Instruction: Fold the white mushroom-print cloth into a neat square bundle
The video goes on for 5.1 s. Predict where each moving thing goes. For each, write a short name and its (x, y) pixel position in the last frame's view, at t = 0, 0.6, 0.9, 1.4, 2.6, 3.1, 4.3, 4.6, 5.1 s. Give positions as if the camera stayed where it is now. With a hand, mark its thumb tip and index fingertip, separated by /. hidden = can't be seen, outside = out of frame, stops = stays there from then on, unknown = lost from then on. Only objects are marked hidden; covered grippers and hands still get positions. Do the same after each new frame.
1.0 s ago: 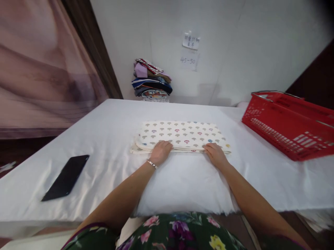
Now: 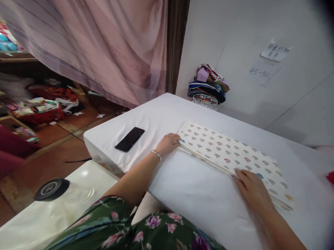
left hand: (178, 143)/(182, 139) (176, 139)/(172, 142) (176, 142)/(173, 142) (178, 135)/(175, 137) (176, 142)/(175, 139) (175, 143)/(174, 141) (173, 143)/(174, 140) (175, 139)/(175, 139) (182, 140)/(183, 143)
right hand: (238, 179)/(234, 173) (185, 148)/(185, 148) (181, 142)/(179, 142) (184, 141)/(183, 134) (182, 143)/(181, 141) (181, 144)/(178, 140) (185, 144)/(181, 138) (185, 144)/(184, 135) (183, 143)/(185, 135)

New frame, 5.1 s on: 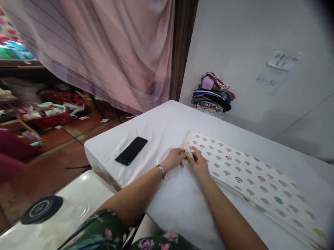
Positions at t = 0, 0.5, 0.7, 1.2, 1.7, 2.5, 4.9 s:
white mushroom-print cloth: (240, 171) (242, 173) (241, 172) (241, 171) (241, 171) (241, 174) (232, 164)
left hand: (188, 154)/(189, 157) (187, 156)/(187, 156) (185, 158)/(186, 156) (185, 156)/(186, 155) (185, 155)/(185, 156) (179, 157)/(176, 157) (186, 149)/(181, 146)
right hand: (190, 157)/(191, 147) (192, 156)/(191, 149) (193, 156)/(191, 149) (190, 157)/(185, 153) (186, 160)/(184, 153) (192, 157)/(189, 150) (310, 227)/(316, 235)

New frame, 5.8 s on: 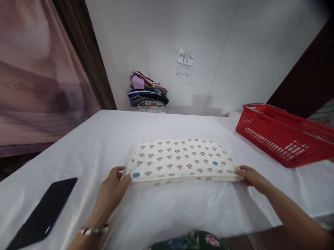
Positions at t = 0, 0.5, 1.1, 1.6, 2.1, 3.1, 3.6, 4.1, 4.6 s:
white mushroom-print cloth: (180, 160) (183, 161) (184, 167) (183, 165) (183, 166) (180, 161) stops
left hand: (130, 173)/(126, 168) (140, 161)/(135, 155) (135, 150)/(135, 148) (135, 149)/(140, 144) (136, 147)/(139, 146) (167, 152)/(163, 144) (150, 150)/(149, 143) unknown
right hand: (234, 170)/(235, 170) (221, 159)/(221, 147) (217, 164)/(213, 159) unknown

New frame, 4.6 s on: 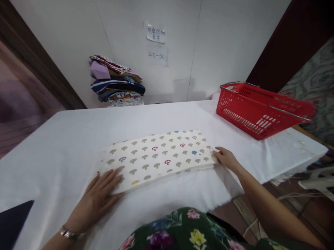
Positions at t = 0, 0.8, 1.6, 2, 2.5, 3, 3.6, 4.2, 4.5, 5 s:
left hand: (120, 195)/(123, 175) (109, 199)/(115, 184) (100, 203)/(113, 183) (93, 206)/(109, 192) (101, 189)/(109, 176) (128, 159)/(123, 151) (140, 150)/(135, 141) (126, 177)/(123, 161) (116, 182)/(115, 167) (75, 205)/(79, 202)
right hand: (213, 151)/(213, 149) (214, 158)/(216, 160) (212, 159)/(217, 162) (215, 162)/(218, 160) (204, 158)/(204, 145) (179, 151)/(178, 142) (156, 150)/(155, 139) (164, 168)/(156, 155) (167, 174)/(158, 162) (154, 193)/(141, 180)

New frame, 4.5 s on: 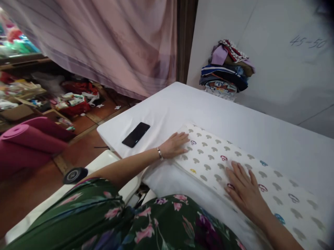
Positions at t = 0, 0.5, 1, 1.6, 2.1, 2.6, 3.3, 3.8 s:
left hand: (186, 152)/(190, 141) (164, 145)/(164, 144) (170, 156)/(168, 158) (168, 155)/(168, 157) (167, 155)/(167, 157) (170, 149)/(166, 150) (186, 151)/(185, 140) (185, 150)/(186, 138)
right hand: (225, 188)/(224, 169) (208, 193)/(205, 171) (172, 162)/(174, 159) (176, 158)/(174, 152) (171, 165)/(172, 155) (172, 164)/(171, 155) (185, 167)/(182, 159) (232, 158)/(234, 148)

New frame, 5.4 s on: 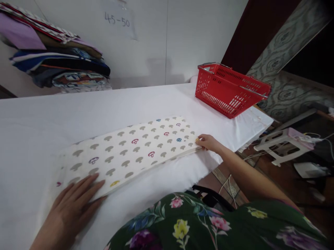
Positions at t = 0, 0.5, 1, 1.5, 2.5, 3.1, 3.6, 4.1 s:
white mushroom-print cloth: (139, 147) (140, 151) stops
right hand: (196, 142)/(197, 141) (195, 144)/(193, 140) (182, 154)/(179, 155) (182, 154)/(180, 155) (180, 156)/(178, 158) (180, 157)/(177, 158) (180, 158)/(177, 159) (176, 159)/(174, 160)

